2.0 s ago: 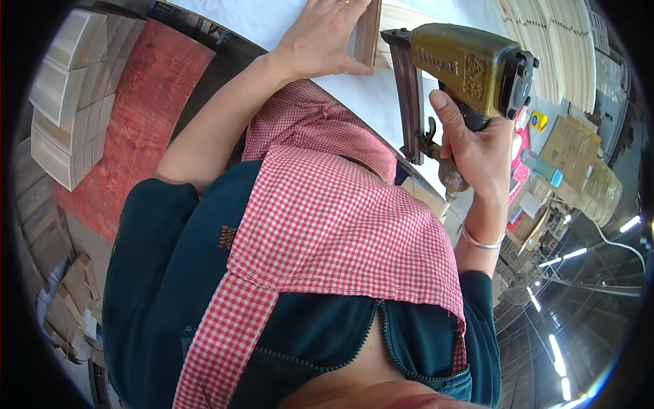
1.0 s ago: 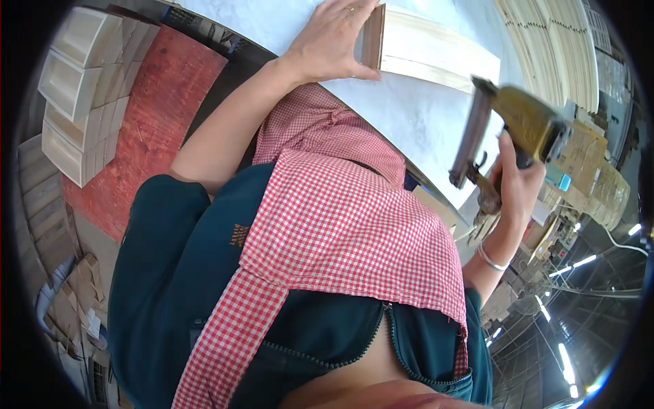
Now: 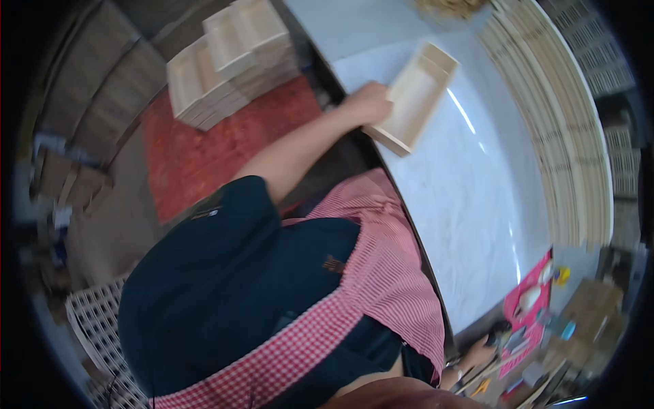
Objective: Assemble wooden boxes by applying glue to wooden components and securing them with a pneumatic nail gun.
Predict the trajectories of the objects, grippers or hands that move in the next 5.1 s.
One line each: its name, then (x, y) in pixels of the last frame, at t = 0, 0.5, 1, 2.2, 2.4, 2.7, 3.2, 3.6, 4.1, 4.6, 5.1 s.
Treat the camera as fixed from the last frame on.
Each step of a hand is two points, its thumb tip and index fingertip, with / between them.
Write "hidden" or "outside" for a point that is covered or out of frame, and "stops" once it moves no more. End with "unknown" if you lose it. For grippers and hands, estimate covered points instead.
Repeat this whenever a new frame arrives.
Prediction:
wooden box with bottom: (414, 97) (191, 58) (207, 71) hidden hidden hidden hidden hidden hidden hidden hidden
grooved wooden strip: hidden hidden hidden (555, 137) (554, 134) (557, 144) (540, 146) (492, 141) (494, 155) (473, 178) (457, 196)
left hand: (385, 107)/(380, 102) (188, 62)/(188, 63) (195, 81)/(194, 84) (303, 40)/(298, 49) (325, 47)/(320, 54) (451, 74)/(446, 74) (524, 119)/(517, 113) (481, 149)/(478, 145) (438, 77)/(451, 77) (425, 80)/(445, 80) (409, 95)/(432, 87)
right hand: (488, 339)/(492, 346) (506, 332)/(507, 340) (530, 295)/(532, 298) (576, 241)/(566, 248) (578, 239)/(566, 248) (586, 248)/(572, 252) (566, 240)/(555, 244) (536, 256)/(547, 254) (518, 257)/(530, 245) (508, 272)/(520, 258) (490, 286)/(505, 273)

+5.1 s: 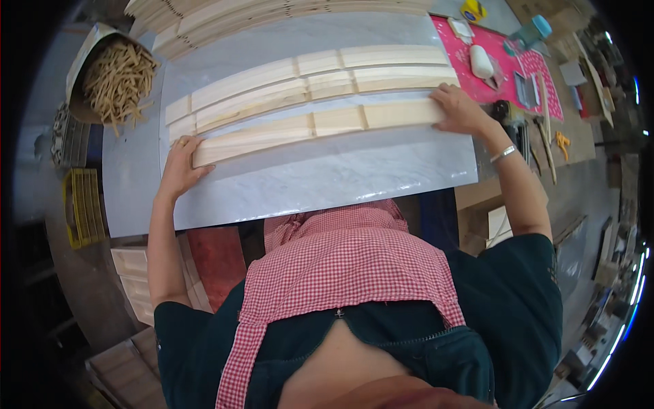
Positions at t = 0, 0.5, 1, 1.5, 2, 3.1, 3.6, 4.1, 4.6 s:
grooved wooden strip: (327, 123) (333, 141) (337, 161) (339, 153) (344, 153) stops
left hand: (205, 163)/(202, 136) (211, 181)/(201, 152) (211, 203)/(194, 176) (205, 193)/(174, 177) (197, 183)/(173, 170) (182, 126)/(170, 129) (173, 113)/(162, 116) (181, 110)/(173, 109) (182, 109)/(176, 110)
right hand: (441, 114)/(434, 92) (442, 139)/(441, 115) (453, 164)/(463, 141) (462, 139)/(473, 124) (471, 128)/(478, 115) (456, 84)/(458, 82) (452, 70)/(454, 68) stops

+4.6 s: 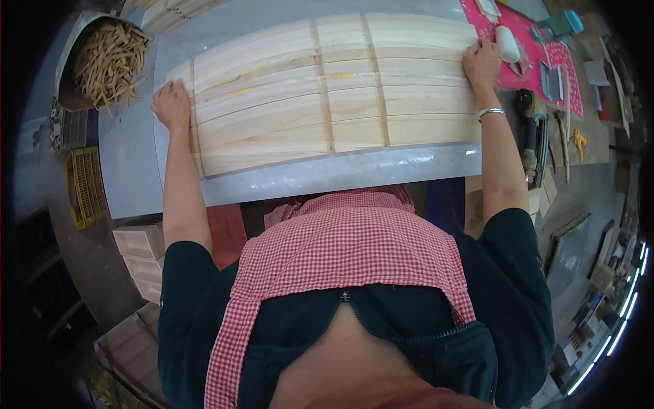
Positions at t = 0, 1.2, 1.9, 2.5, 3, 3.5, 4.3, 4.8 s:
pneumatic nail gun: (530, 128) (539, 117) (543, 132) stops
white glue bottle with red nozzle: (507, 44) (507, 44) (507, 44) (526, 53) (506, 58) (502, 53) (521, 106) (526, 143)
left hand: (179, 80)/(173, 82) (355, 152)/(349, 96) (366, 151)/(363, 85) unknown
right hand: (476, 47)/(480, 42) (526, 124)/(537, 123) (502, 64)/(511, 65) (520, 51)/(532, 59) (515, 56)/(517, 67) (511, 50)/(513, 60) (531, 103)/(528, 108) (537, 141)/(533, 142)

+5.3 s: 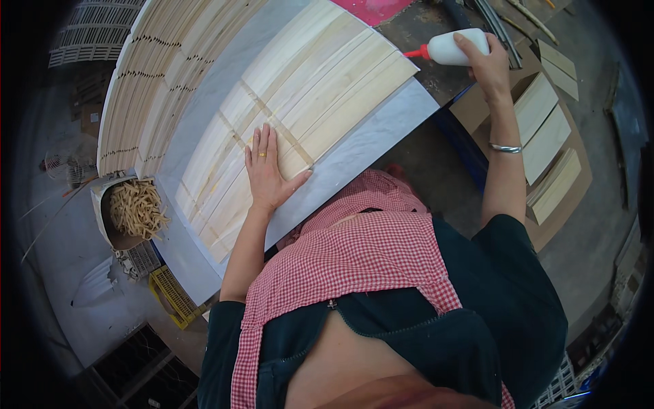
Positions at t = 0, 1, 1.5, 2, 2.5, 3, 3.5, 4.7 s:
white glue bottle with red nozzle: (455, 47) (413, 21) outside outside (373, 16) (263, 62) (288, 82) (237, 98)
right hand: (458, 39)/(468, 41) (415, 12)/(434, 17) outside outside (372, 7)/(391, 11) (259, 54)/(288, 42) (286, 73)/(314, 59) (237, 93)/(261, 76)

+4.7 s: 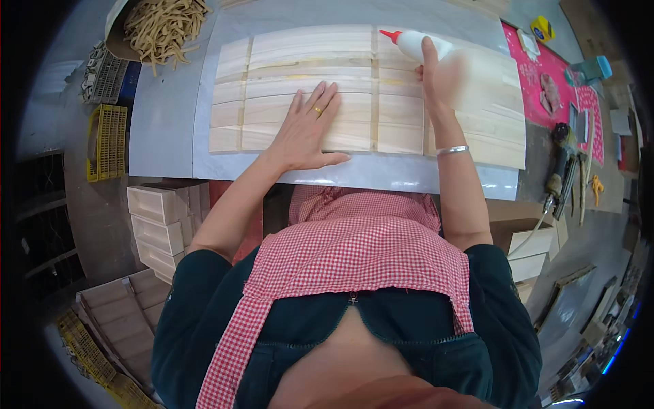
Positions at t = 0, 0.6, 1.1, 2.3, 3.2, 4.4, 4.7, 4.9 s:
white glue bottle with red nozzle: (421, 46) (418, 84) (423, 161) (277, 40) (271, 131) (541, 73) stops
grooved wooden strip: (388, 139) (388, 139) (388, 139) (388, 139) (388, 139) (388, 139) (388, 139) (393, 124)
grooved wooden strip: (368, 35) (368, 35) (368, 35) (368, 35) (368, 35) (368, 35) (368, 35) (391, 29)
grooved wooden strip: (386, 56) (386, 56) (386, 56) (386, 56) (386, 56) (386, 56) (386, 56) (400, 48)
grooved wooden strip: (388, 108) (388, 108) (388, 108) (388, 108) (388, 108) (388, 108) (388, 108) (396, 96)
left hand: (345, 158)/(341, 98) (343, 147)/(337, 95) (346, 142)/(339, 91) (242, 68)/(241, 52) (243, 93)/(245, 80) (292, 158)/(296, 120) (288, 153)/(291, 123) (293, 131)/(296, 104)
right hand: (426, 43)/(439, 53) (421, 78)/(439, 86) (429, 159)/(445, 156) (281, 33)/(308, 31) (268, 128)/(294, 111) (534, 77)/(547, 83) (468, 168)/(479, 128) (469, 152)/(478, 122)

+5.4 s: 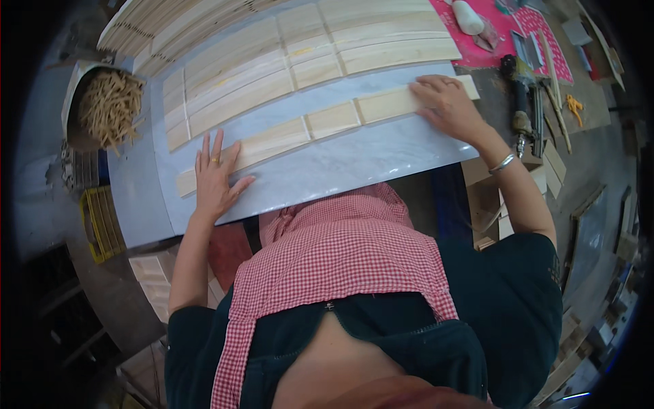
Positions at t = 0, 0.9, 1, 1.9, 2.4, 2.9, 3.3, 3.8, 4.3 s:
pneumatic nail gun: (521, 92) (521, 92) (521, 92) (521, 92) (521, 92) (521, 92) (521, 92) (521, 92) (516, 70)
grooved wooden strip: (327, 122) (307, 99) (309, 104) (332, 117) (332, 122) (334, 123) (335, 121) (335, 119) (352, 96)
left hand: (249, 175)/(236, 141) (241, 154)/(241, 127) (242, 143)/(241, 119) (277, 161)/(259, 127) (283, 182)/(256, 131) (279, 183)/(256, 134) (278, 177)/(260, 137) (282, 183)/(258, 136) (308, 167)/(275, 122)
right hand: (425, 110)/(415, 86) (372, 98)/(370, 94) (350, 122)/(351, 118) (328, 157)/(338, 146) (274, 184)/(288, 170) (269, 184)/(281, 172) (280, 193)/(268, 185) (466, 91)/(466, 90) (514, 77)/(525, 77)

